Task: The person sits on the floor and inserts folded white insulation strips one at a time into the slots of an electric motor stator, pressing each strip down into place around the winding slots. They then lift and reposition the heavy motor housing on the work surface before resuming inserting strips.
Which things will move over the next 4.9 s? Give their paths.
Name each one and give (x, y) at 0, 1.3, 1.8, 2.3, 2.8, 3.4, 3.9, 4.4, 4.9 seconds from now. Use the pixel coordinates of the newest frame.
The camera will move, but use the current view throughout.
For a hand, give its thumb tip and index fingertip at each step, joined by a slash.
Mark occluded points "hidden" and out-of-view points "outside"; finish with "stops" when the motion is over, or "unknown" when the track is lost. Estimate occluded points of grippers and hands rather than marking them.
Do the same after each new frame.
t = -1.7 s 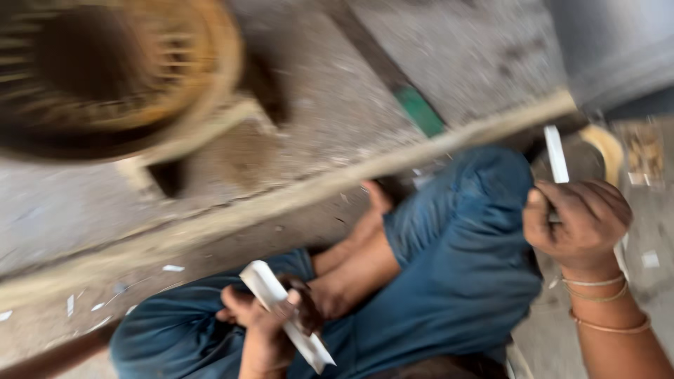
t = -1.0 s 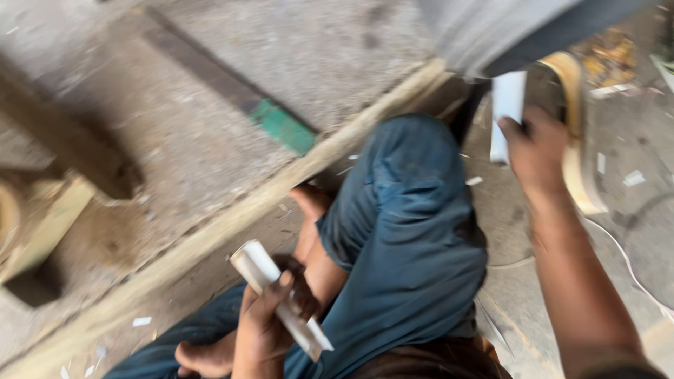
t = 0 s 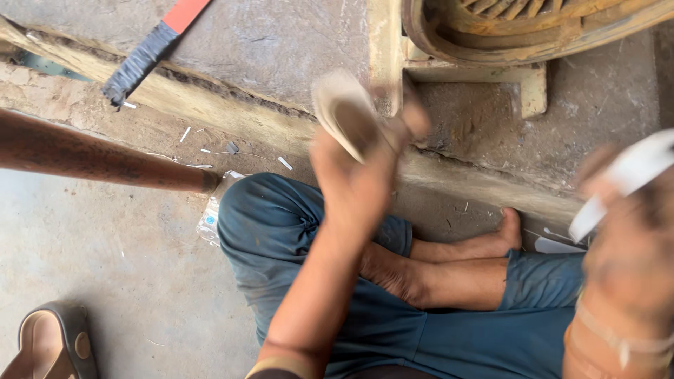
stack of folded white insulation strips: (348, 116) (653, 163) (561, 232) (420, 188) (405, 186) (436, 179) (457, 172) (404, 185) (409, 193)
folded white insulation strip: (623, 179) outside (611, 97) (510, 56) (496, 122) (509, 108) (524, 84) (513, 99) (510, 55)
left hand: (421, 118)/(414, 89) outside (521, 268)/(538, 244) (436, 220)/(447, 207) (440, 198)/(450, 180) (485, 182)/(491, 159) (496, 155)/(506, 145) (429, 164)/(437, 150) (438, 180)/(442, 169)
right hand: (567, 177)/(579, 158) (664, 2)/outside (603, 112)/(595, 105) (504, 55)/(514, 60) (508, 36)/(511, 54) (504, 42)/(516, 48) (487, 114)/(530, 67) (475, 136)/(533, 120) (485, 99)/(500, 108)

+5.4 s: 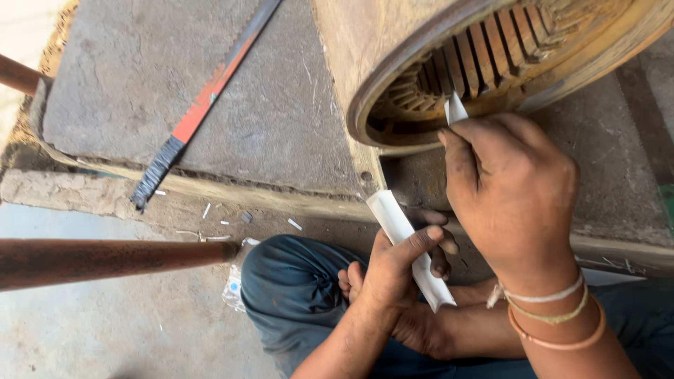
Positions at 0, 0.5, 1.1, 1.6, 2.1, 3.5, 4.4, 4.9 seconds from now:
stack of folded white insulation strips: (411, 247) (411, 249) (439, 257) (438, 249) (429, 237) (452, 248) (429, 254) (431, 254)
folded white insulation strip: hidden hidden (455, 262) (472, 265) (503, 298) (482, 109) (484, 153) (475, 121)
left hand: (434, 232)/(438, 219) (437, 236)/(438, 221) (460, 250)/(469, 242) (476, 263)/(475, 254) (464, 261)/(461, 255) (481, 262)/(491, 238) (455, 253)/(471, 219) (457, 255)/(474, 220)
right hand: (449, 135)/(457, 129) (459, 116)/(484, 120) (459, 247)/(465, 229) (493, 236)/(491, 226) (492, 267)/(477, 256) (497, 127)/(500, 119) (492, 189)/(503, 188) (468, 130)/(487, 118)

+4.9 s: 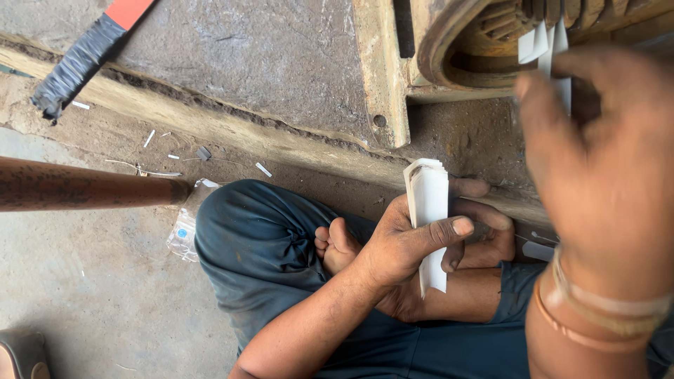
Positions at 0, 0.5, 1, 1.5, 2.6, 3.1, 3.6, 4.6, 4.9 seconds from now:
stack of folded white insulation strips: (429, 221) (425, 219) (424, 219) (420, 219) (431, 189) (431, 208) (425, 211) (403, 202) (410, 204)
folded white insulation strip: (557, 65) (557, 68) (558, 34) stops
folded white insulation strip: hidden hidden hidden hidden (451, 196) (493, 208) (554, 234) (608, 86) (597, 74)
left hand: (464, 226)/(479, 190) (460, 222)/(476, 188) (458, 220)/(474, 189) (453, 220)/(464, 188) (455, 204)/(448, 167) (470, 222)/(456, 226) (469, 245)/(458, 225) (447, 227)/(447, 190) (451, 229)/(453, 191)
right hand: (527, 80)/(550, 69) (547, 130)/(553, 120) (553, 91)/(550, 78) (546, 62)/(566, 65) (454, 193)/(450, 166) (534, 173)/(533, 153) (557, 203)/(551, 184) (602, 118)/(597, 96) (597, 109)/(582, 86)

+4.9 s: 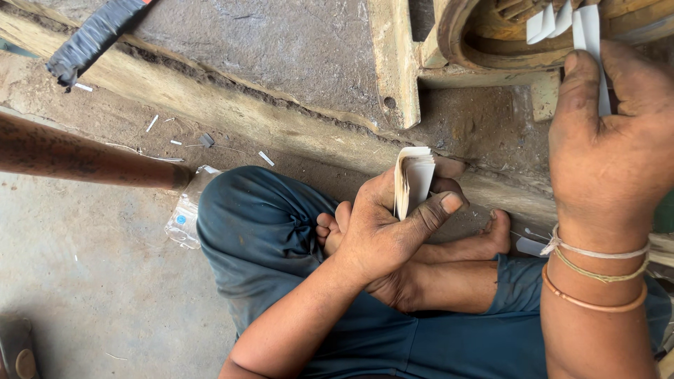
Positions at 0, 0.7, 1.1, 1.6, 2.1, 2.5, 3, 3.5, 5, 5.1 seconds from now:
stack of folded white insulation strips: (414, 182) (454, 197) (456, 194) (447, 191) (440, 187) (439, 190) (425, 200) (416, 200) (423, 201) (430, 199)
folded white insulation strip: (591, 58) (588, 27) (581, 103) (576, 106) (581, 55) (579, 24) (573, 20) (568, 19) (578, 28) (578, 28)
left hand: (453, 204)/(455, 170) (482, 224)/(487, 194) (485, 225)/(493, 195) (472, 220)/(480, 194) (466, 215)/(472, 188) (466, 212)/(472, 187) (446, 207)/(458, 193) (432, 199)/(445, 192) (431, 187)/(438, 177) (443, 189)/(445, 179)
right hand: (591, 90)/(577, 70) (586, 61)/(581, 47) (576, 82)/(620, 47) (581, 201)/(593, 189) (581, 109)/(597, 104) (579, 42)/(597, 50) (559, 53)/(570, 64) (568, 43)/(561, 43) (515, 127)/(514, 127) (483, 154)/(484, 154)

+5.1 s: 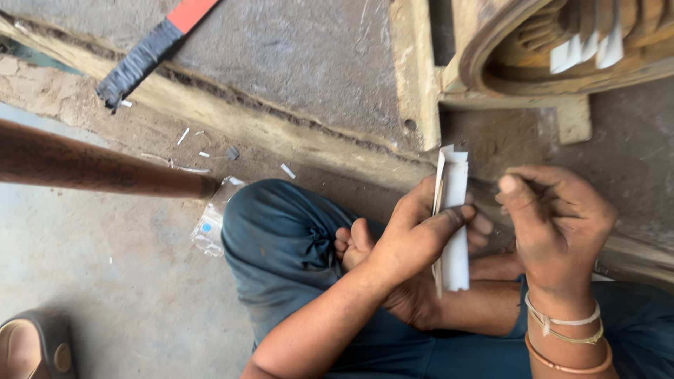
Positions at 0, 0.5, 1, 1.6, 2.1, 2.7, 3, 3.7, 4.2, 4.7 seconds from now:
stack of folded white insulation strips: (452, 218) (439, 205) (447, 191) (435, 206) (422, 202) (430, 208) (436, 209) (442, 215) stops
folded white insulation strip: hidden (466, 241) (509, 240) (485, 224) (646, 90) (645, 91) (650, 70) (632, 131) (642, 101) (639, 86)
left hand: (465, 208)/(468, 198) (480, 216)/(469, 191) (479, 235)/(478, 205) (480, 228)/(482, 208) (459, 196)/(463, 173) (467, 203)/(473, 184) (470, 206)/(476, 190) (474, 213)/(481, 195) stops
right hand: (508, 176)/(510, 176) (478, 232)/(484, 208) (523, 238)/(520, 221) (509, 250)/(514, 228) (636, 139)/(635, 120) (640, 126)/(637, 101) (633, 110)/(637, 88) (602, 230)/(654, 203) (629, 176)/(664, 153) (637, 146)/(663, 132)

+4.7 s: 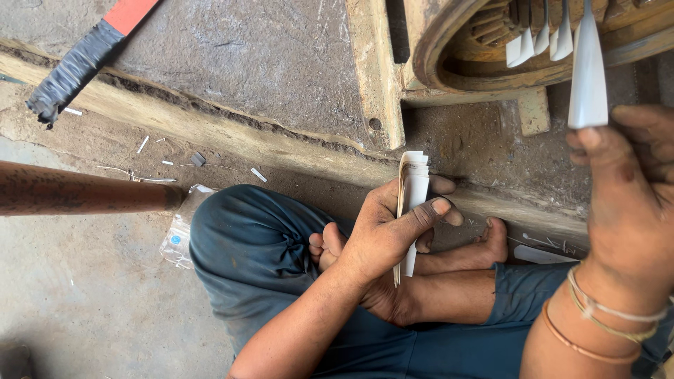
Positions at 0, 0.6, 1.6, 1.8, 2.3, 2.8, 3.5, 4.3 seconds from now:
stack of folded white insulation strips: (412, 208) (412, 208) (414, 208) (415, 208) (414, 212) (427, 217) (441, 210) (435, 211)
folded white insulation strip: (588, 74) (585, 51) (590, 39) (588, 38) (586, 32) stops
folded white insulation strip: hidden hidden hidden hidden hidden hidden (520, 251) (496, 249)
left hand: (442, 204)/(449, 186) (443, 205)/(450, 188) (444, 205)/(451, 190) (444, 205)/(451, 190) (433, 216)/(444, 199) (444, 203)/(443, 183) (476, 242)/(465, 228) (468, 248)/(465, 238)
right hand: (591, 132)/(614, 117) (586, 101)/(590, 103) (591, 90)/(592, 89) (589, 91)/(587, 95) (561, 134)/(564, 151) (479, 230)/(481, 219) (568, 207)/(559, 214) (489, 259)/(487, 230)

